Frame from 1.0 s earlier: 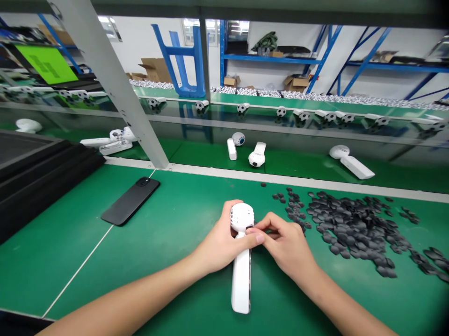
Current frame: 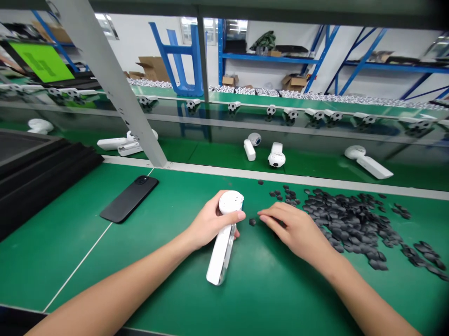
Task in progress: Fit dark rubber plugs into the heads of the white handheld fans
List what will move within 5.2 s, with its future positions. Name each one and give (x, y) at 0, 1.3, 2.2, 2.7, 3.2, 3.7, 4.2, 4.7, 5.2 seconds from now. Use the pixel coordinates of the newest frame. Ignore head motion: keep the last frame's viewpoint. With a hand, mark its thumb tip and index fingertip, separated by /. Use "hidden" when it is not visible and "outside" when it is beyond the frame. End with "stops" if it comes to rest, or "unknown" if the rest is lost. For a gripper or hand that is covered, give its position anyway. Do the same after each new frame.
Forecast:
white handheld fan: (224, 235) (245, 220) (248, 228) (228, 209) (241, 214) (245, 214) (244, 214) (241, 210) (229, 201)
dark rubber plug: hidden hidden hidden hidden (268, 222) (256, 234) (253, 234) hidden hidden
left hand: (248, 213)/(239, 201) (265, 247)/(248, 197) (272, 260)/(259, 211) (246, 229)/(233, 183) (251, 236)/(249, 200) (270, 255)/(251, 205) (268, 250)/(254, 208) (258, 227)/(250, 203) (238, 208)/(236, 193)
right hand: (264, 218)/(257, 217) (256, 231)/(261, 238) (254, 243)/(254, 210) (267, 221)/(263, 215) (266, 224)/(269, 227) (253, 239)/(263, 245) (253, 236)/(265, 246) (269, 217)/(263, 222) (274, 195)/(270, 196)

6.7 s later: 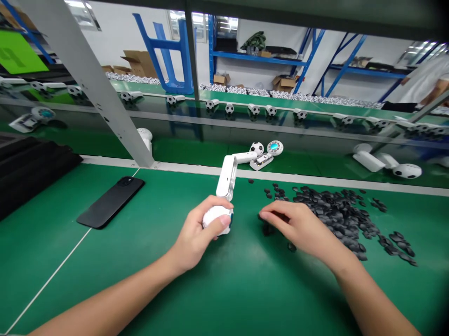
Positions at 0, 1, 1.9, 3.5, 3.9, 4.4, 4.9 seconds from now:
white handheld fan: (222, 196) (236, 206) (246, 214) (285, 152) stops
white handheld fan: (145, 140) (145, 140) (145, 140) hidden (232, 241) stops
dark rubber plug: (262, 217) (242, 225) hidden hidden hidden hidden hidden
left hand: (231, 216)/(233, 212) (240, 234)/(240, 214) (242, 241)/(245, 221) unknown
right hand: (264, 214)/(260, 221) (245, 223)/(247, 228) (238, 229)/(242, 238) (265, 212)/(261, 210) (246, 219)/(248, 224) (247, 218)/(248, 224) (252, 217)/(250, 223)

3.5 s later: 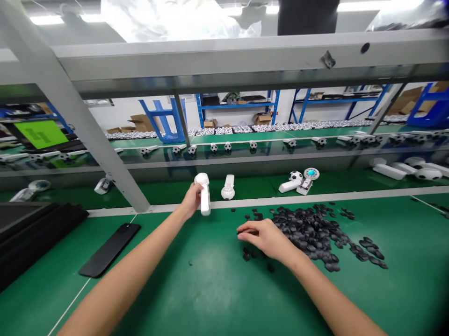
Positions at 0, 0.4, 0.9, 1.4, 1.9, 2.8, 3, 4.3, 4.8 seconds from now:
white handheld fan: hidden (202, 264) (198, 263) (196, 262) (196, 262) (198, 239) (199, 240) (186, 242) (198, 240)
dark rubber plug: hidden hidden hidden hidden (244, 251) (220, 248) (222, 247) hidden hidden
right hand: (238, 237)/(236, 236) (222, 245)/(224, 250) (225, 245)/(226, 251) (227, 243)/(227, 250) (245, 251)/(244, 252) (218, 249)/(225, 256) (219, 251)/(227, 258) (246, 254)/(247, 258) (235, 238)/(236, 241)

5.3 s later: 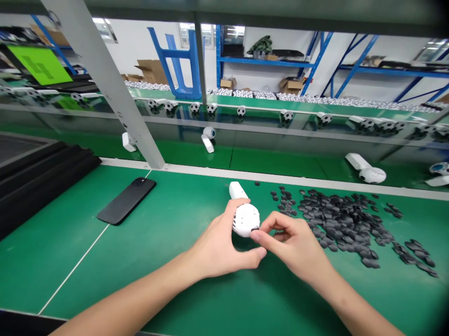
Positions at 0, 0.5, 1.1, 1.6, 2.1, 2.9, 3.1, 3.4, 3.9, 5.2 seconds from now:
white handheld fan: (243, 213) (249, 211) (216, 207) (226, 213) (238, 209) (242, 200) (241, 201) (244, 202) (248, 209) (253, 204)
left hand: (262, 248)/(250, 204) (262, 236)/(249, 204) (242, 213)/(236, 200) (250, 230)/(244, 207) (252, 229)/(245, 207) (250, 240)/(256, 215) (259, 245)/(255, 218) (260, 237)/(256, 219) (254, 233)/(256, 223) (254, 236)/(254, 211)
right hand: (252, 232)/(262, 240) (258, 225)/(264, 237) (260, 184)/(256, 183) (260, 199)/(263, 203) (261, 227)/(264, 229) (251, 231)/(255, 237) (249, 232)/(257, 239) (250, 228)/(258, 239) (278, 196)/(275, 193) (250, 226)/(252, 227)

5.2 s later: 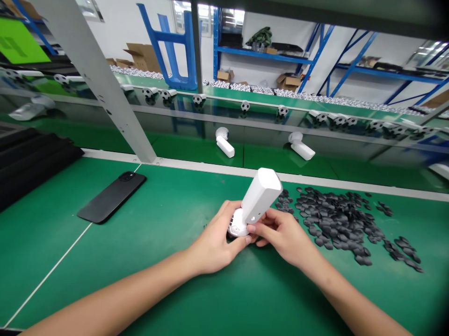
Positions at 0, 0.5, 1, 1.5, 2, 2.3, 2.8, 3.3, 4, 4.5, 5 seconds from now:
white handheld fan: (253, 204) (258, 202) (235, 152) (262, 144) stops
white handheld fan: (224, 142) (224, 142) (224, 142) (224, 142) (298, 143) (294, 203) (241, 226) (237, 246) (243, 249) (237, 247) (236, 229)
left hand: (251, 236)/(252, 210) (254, 233)/(252, 213) (222, 164)/(218, 165) (244, 135)/(237, 133) (271, 145)/(265, 143) (260, 180)/(257, 181) (237, 192)/(241, 204) (244, 203)/(240, 194) (261, 225)/(246, 202) (257, 216)/(248, 199) (252, 210)/(241, 186)
right hand: (247, 226)/(250, 226) (247, 223)/(249, 231) (287, 206)/(283, 215) (273, 221)/(279, 222) (299, 198)/(294, 201) (280, 240)/(285, 233) (277, 220)/(273, 227) (254, 226)/(256, 232) (252, 221)/(258, 228) (280, 191)/(272, 184) (267, 199)/(264, 204)

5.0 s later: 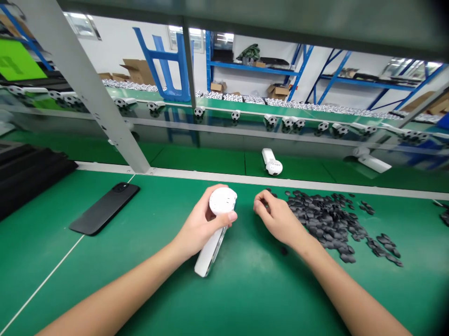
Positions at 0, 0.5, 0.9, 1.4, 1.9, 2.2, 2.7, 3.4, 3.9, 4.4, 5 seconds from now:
white handheld fan: (216, 230) (232, 217) (235, 217) (236, 223) (219, 206) (231, 215) (226, 210) (230, 214) (229, 214) (209, 201) (221, 195)
dark rubber plug: hidden (243, 225) (246, 223) (237, 220) (228, 217) hidden hidden hidden hidden hidden hidden
dark rubber plug: hidden hidden hidden hidden hidden hidden (258, 200) (240, 228) (240, 228) hidden hidden
left hand: (238, 214)/(229, 191) (239, 231)/(239, 197) (253, 237)/(240, 200) (255, 245)/(247, 206) (237, 219)/(228, 195) (239, 232)/(238, 199) (237, 231)/(235, 205) (252, 242)/(235, 207) (249, 239)/(234, 208) (222, 202)/(220, 195) (236, 227)/(231, 204)
right hand: (255, 204)/(253, 209) (243, 226)/(244, 234) (243, 225)/(249, 235) (242, 235)/(242, 202) (280, 193)/(274, 192) (271, 191)/(269, 188) (263, 200)/(259, 203) (239, 230)/(248, 239) (240, 230)/(247, 238) (280, 206)/(276, 208) (263, 204)/(261, 209)

